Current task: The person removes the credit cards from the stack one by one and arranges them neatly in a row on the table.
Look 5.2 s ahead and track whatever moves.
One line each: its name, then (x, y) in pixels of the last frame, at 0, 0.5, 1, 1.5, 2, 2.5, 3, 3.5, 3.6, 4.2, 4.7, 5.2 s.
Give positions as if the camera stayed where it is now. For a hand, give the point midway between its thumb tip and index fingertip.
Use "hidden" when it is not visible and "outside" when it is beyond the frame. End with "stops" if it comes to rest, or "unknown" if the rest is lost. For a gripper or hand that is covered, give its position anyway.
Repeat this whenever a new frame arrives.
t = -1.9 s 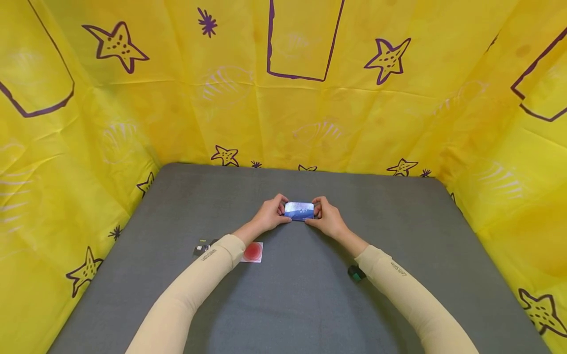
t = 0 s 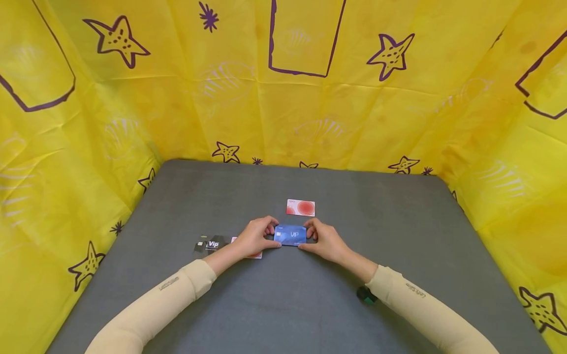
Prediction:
blue VIP card: (291, 235) (286, 242) (282, 249) stops
left hand: (277, 237) (272, 244) (268, 251) stops
right hand: (298, 239) (295, 247) (291, 254) (289, 255) (289, 255) (289, 255) (290, 255) (290, 255) (290, 255) (290, 255) (290, 253) (291, 250)

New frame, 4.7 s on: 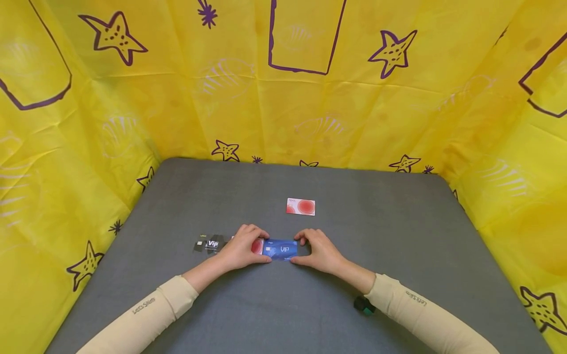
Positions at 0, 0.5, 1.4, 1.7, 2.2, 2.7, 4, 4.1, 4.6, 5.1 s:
left hand: (266, 251) (270, 248) (281, 236) (284, 231) (285, 223) (284, 218) (288, 208) stops
right hand: (290, 253) (292, 250) (302, 238) (305, 234) (310, 228) (310, 221) (309, 211) stops

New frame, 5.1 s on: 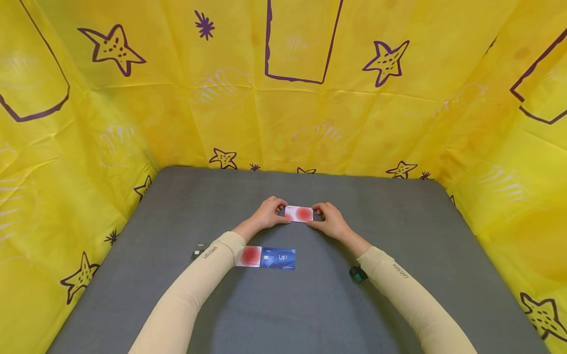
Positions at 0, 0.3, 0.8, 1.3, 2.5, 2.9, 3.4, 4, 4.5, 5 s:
white card with red circles: (299, 213) (299, 213) (300, 212) (299, 213) (301, 215) (302, 219) (304, 225) (308, 232) (311, 239) (312, 247)
left hand: (286, 214) (286, 214) (286, 214) (286, 213) (288, 215) (289, 219) (291, 225) (294, 233) (296, 241) (297, 250)
right hand: (307, 218) (307, 217) (307, 217) (307, 216) (309, 217) (311, 221) (313, 227) (317, 235) (320, 243) (322, 252)

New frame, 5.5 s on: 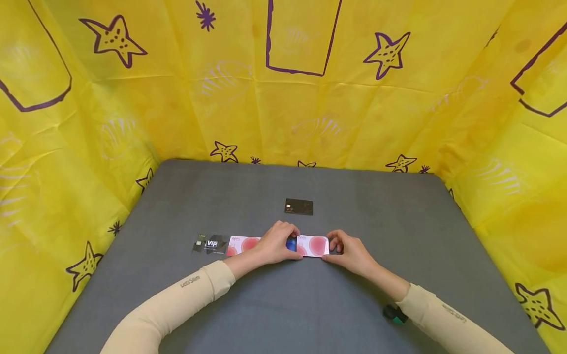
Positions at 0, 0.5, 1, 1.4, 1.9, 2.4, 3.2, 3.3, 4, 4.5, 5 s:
left hand: (297, 250) (297, 253) (297, 255) (297, 255) (297, 254) (297, 254) (297, 252) (297, 251) (292, 241) (292, 232) (288, 221)

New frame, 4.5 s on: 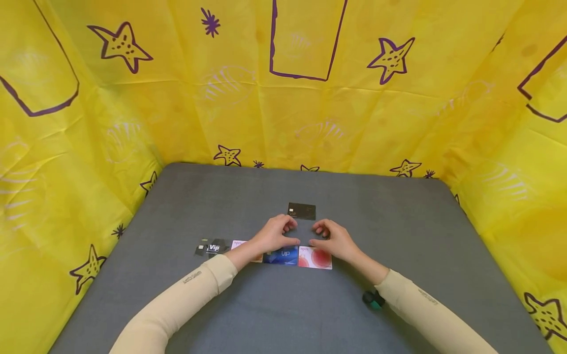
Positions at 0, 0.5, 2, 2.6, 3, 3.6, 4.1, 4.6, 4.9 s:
left hand: (295, 236) (291, 225) (289, 212) stops
right hand: (308, 237) (307, 228) (309, 214) stops

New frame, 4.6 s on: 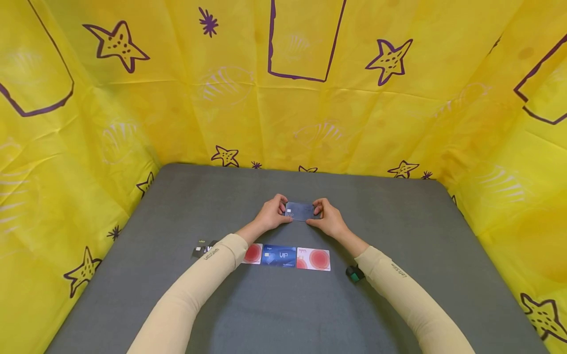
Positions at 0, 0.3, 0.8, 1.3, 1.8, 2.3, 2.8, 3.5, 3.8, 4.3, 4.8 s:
plain black chip card: (300, 211) (300, 211) (299, 210) (299, 211) (300, 211) (302, 214) (304, 219) (309, 228) (311, 233) (318, 244) (324, 252)
left hand: (287, 212) (287, 211) (287, 212) (287, 212) (287, 212) (289, 214) (291, 219) (295, 229) (296, 236) (301, 245) (307, 255)
right hand: (307, 214) (307, 214) (306, 214) (306, 214) (306, 214) (309, 216) (311, 222) (316, 230) (319, 236) (326, 247) (333, 256)

